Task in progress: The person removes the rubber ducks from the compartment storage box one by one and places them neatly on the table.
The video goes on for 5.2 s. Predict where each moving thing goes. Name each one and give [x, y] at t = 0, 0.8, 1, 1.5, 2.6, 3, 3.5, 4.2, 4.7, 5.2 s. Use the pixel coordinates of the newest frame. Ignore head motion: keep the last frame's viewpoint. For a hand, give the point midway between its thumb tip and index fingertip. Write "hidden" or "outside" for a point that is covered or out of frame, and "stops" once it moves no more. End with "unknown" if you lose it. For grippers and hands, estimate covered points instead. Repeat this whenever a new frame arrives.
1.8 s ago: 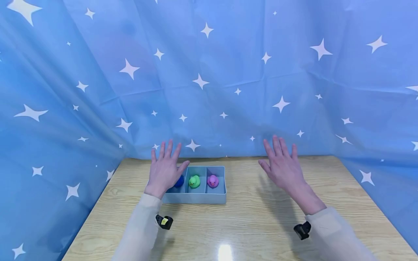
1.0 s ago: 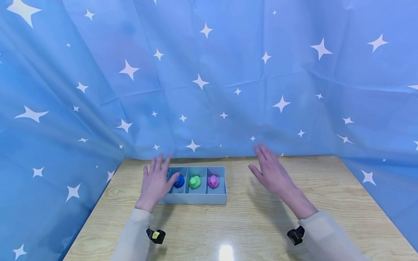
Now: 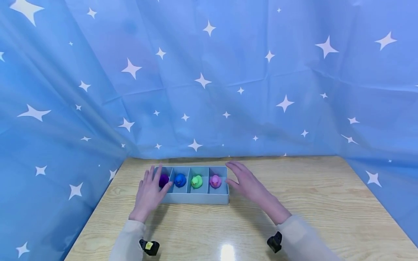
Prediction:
pink rubber duck: [216, 181] [216, 181] [216, 181] [216, 181] [214, 184] [214, 184] [214, 182] [218, 175] [232, 173] [245, 177]
left hand: [171, 174] [165, 176] stops
right hand: [231, 172] [218, 180] [217, 181] [217, 180] [218, 185] [218, 185] [216, 183] [222, 177] [236, 175] [250, 178]

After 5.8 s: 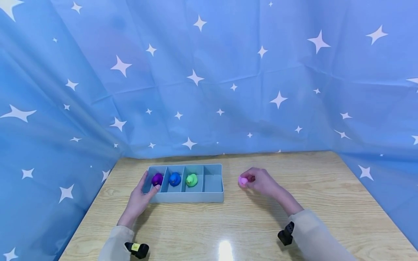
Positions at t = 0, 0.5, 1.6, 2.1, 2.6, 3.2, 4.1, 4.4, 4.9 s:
right hand: [248, 183] [245, 184] [244, 174] [231, 170] [215, 171] [195, 174] [191, 177] [191, 178] [192, 181]

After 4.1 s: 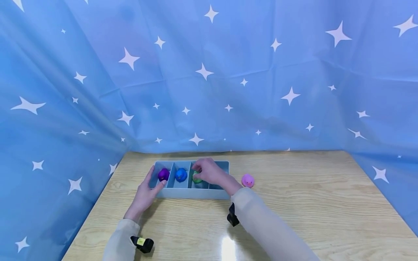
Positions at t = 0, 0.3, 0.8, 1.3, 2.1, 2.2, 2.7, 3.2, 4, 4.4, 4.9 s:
green rubber duck: [197, 177] [197, 178] [197, 179] [196, 180] [196, 175] [196, 170] [214, 162] [234, 163] [253, 172] [262, 175] [267, 181]
right hand: [197, 174] [198, 175] [198, 178] [198, 179] [198, 173] [201, 168] [219, 160] [240, 162] [258, 171] [268, 175] [271, 180]

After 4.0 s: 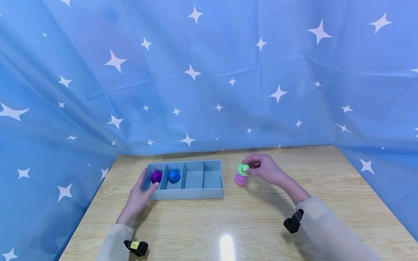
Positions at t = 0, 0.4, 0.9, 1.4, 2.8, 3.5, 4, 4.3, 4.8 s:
green rubber duck: [244, 170] [253, 173] [257, 178] stops
right hand: [249, 168] [259, 172] [263, 177] [263, 177] [261, 169] [237, 169] [215, 167] [201, 169] [182, 173]

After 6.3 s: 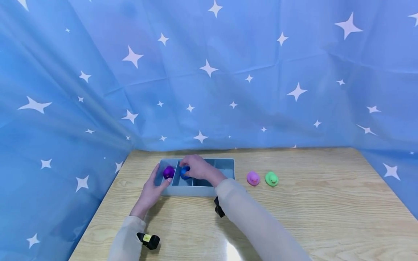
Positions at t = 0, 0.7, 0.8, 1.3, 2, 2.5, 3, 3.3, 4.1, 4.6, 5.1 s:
blue rubber duck: [185, 173] [184, 174] [184, 174] [182, 175] [185, 172] [201, 163] [231, 160] [249, 160] [288, 165] [294, 173] [294, 179]
right hand: [186, 171] [186, 175] [186, 175] [183, 176] [187, 171] [205, 162] [235, 159] [254, 159] [294, 164] [300, 172] [299, 178]

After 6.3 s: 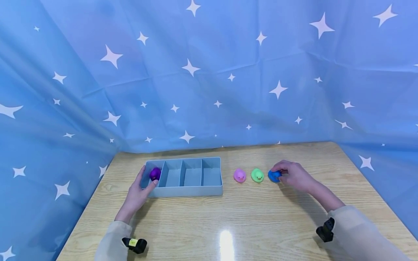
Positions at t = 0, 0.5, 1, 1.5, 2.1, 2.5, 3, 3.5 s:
right hand: [281, 175] [281, 167] [270, 160] [237, 166] [195, 173] [176, 170] [161, 170] [158, 172]

